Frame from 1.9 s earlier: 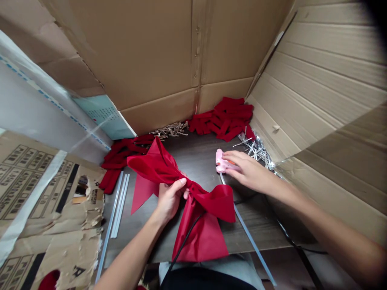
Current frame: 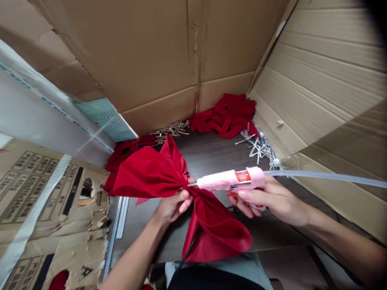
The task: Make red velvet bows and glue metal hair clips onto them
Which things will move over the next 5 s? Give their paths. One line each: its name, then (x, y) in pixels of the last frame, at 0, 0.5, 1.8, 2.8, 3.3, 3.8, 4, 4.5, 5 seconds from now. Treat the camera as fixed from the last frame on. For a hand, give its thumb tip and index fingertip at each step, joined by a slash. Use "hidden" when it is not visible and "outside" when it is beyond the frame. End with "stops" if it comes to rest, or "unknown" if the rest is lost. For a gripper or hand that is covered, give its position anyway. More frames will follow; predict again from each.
red velvet bow: (190, 188) (193, 190) (187, 185) (192, 184) (194, 181) (191, 181) (201, 164) (200, 163) (185, 184)
pink hot glue gun: (235, 180) (234, 182) (239, 161) (229, 164) stops
left hand: (190, 190)/(192, 192) (190, 190)/(196, 188) (186, 181)/(184, 179) (190, 182)/(193, 186) (193, 185)/(192, 193) (175, 173)/(184, 187) (178, 172)/(184, 182) (184, 179)/(184, 172) (183, 180)/(185, 181)
right hand: (236, 193)/(237, 208) (235, 194)/(241, 211) (237, 167)/(239, 165) (194, 185)/(203, 183) (197, 182)/(201, 180) (196, 180)/(200, 177) (209, 163)/(212, 164) (208, 165)/(209, 164) (188, 184)/(194, 179)

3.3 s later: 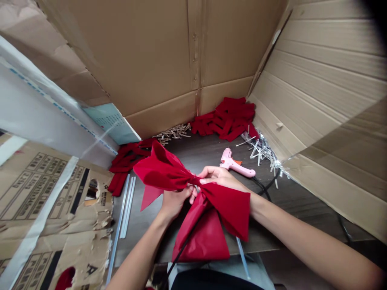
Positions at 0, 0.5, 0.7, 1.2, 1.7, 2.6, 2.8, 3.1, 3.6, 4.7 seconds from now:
red velvet bow: (195, 180) (195, 180) (205, 164) (204, 162) (191, 183) (188, 184) stops
left hand: (194, 185)/(194, 193) (177, 173)/(186, 187) (180, 173)/(186, 182) (186, 179)/(185, 173) (185, 181)/(187, 182) (186, 178)/(186, 183) (186, 179)/(184, 188) (186, 179)/(184, 186) (188, 182)/(187, 182) (146, 173)/(156, 186)
right hand: (199, 182)/(202, 180) (197, 180)/(202, 178) (210, 163)/(213, 165) (209, 166)/(210, 165) (190, 184)/(196, 180) (184, 191)/(192, 185) (185, 193)/(191, 188) (183, 190)/(191, 187) (190, 190)/(191, 191) (183, 135)/(182, 132)

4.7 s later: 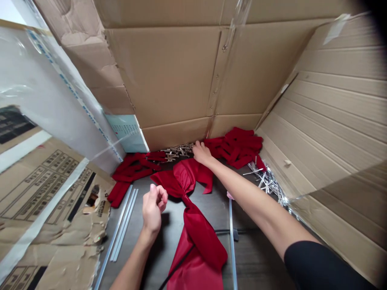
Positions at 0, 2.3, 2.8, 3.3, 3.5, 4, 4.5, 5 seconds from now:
pink hot glue gun: (230, 195) (230, 195) (230, 195) (230, 195) (243, 194) (243, 205) (235, 211) (232, 213)
left hand: (158, 187)/(165, 203) (210, 211)/(200, 188) (210, 212)/(199, 188) (204, 212)/(197, 187) (207, 214)/(200, 188) (207, 212)/(197, 188) (211, 215)/(200, 190) (210, 216)/(201, 192)

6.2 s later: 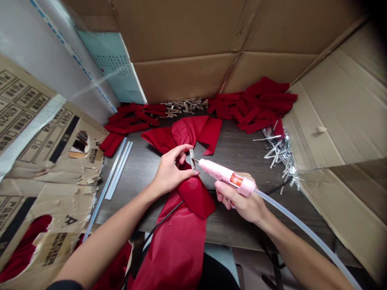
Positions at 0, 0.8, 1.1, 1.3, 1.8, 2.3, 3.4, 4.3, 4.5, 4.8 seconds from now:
red velvet bow: (186, 171) (186, 171) (186, 171) (186, 171) (186, 171) (181, 160) (184, 166) (189, 171) stops
pink hot glue gun: (227, 177) (226, 179) (226, 180) (243, 156) (251, 161) stops
metal hair clip: (192, 160) (189, 156) (188, 156) (188, 155) (196, 165) (208, 154) (202, 162) (196, 165) stops
left hand: (200, 173)/(193, 148) (196, 168)/(189, 144) (195, 167)/(188, 143) (195, 168)/(188, 141) (202, 183)/(201, 149) (179, 159)/(176, 145) (185, 162)/(184, 159) (195, 171)/(187, 166) stops
right hand: (214, 182)/(222, 196) (213, 185)/(224, 202) (213, 184)/(224, 200) (231, 163)/(241, 168) (216, 164)/(209, 162) (205, 159)/(205, 162) (202, 164)/(200, 166) (200, 171)/(202, 175) stops

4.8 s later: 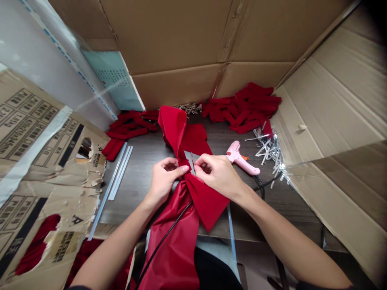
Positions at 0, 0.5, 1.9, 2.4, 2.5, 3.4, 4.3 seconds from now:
red velvet bow: (186, 171) (186, 172) (186, 176) (186, 179) (186, 179) (186, 180) (184, 189)
metal hair clip: (193, 164) (190, 164) (191, 172) (190, 174) (191, 174) (189, 177) (187, 187)
left hand: (189, 168)/(183, 165) (190, 169)/(184, 165) (189, 172)/(188, 172) (189, 176)/(188, 174) (189, 176)/(189, 174) (193, 179)/(193, 171) (194, 189)/(189, 175)
right hand: (197, 168)/(197, 172) (195, 169)/(196, 173) (192, 186)/(182, 162) (192, 192)/(181, 164) (192, 192)/(181, 164) (190, 198)/(181, 164) (182, 174)/(189, 181)

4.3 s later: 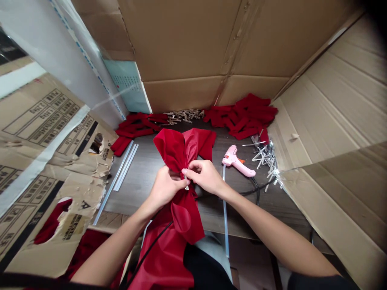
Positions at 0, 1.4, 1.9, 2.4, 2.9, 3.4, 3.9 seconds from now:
red velvet bow: (183, 182) hidden hidden (180, 170) (177, 182) (174, 181) (176, 184)
metal hair clip: (186, 181) hidden hidden (189, 183) (181, 183) (177, 177) (180, 179)

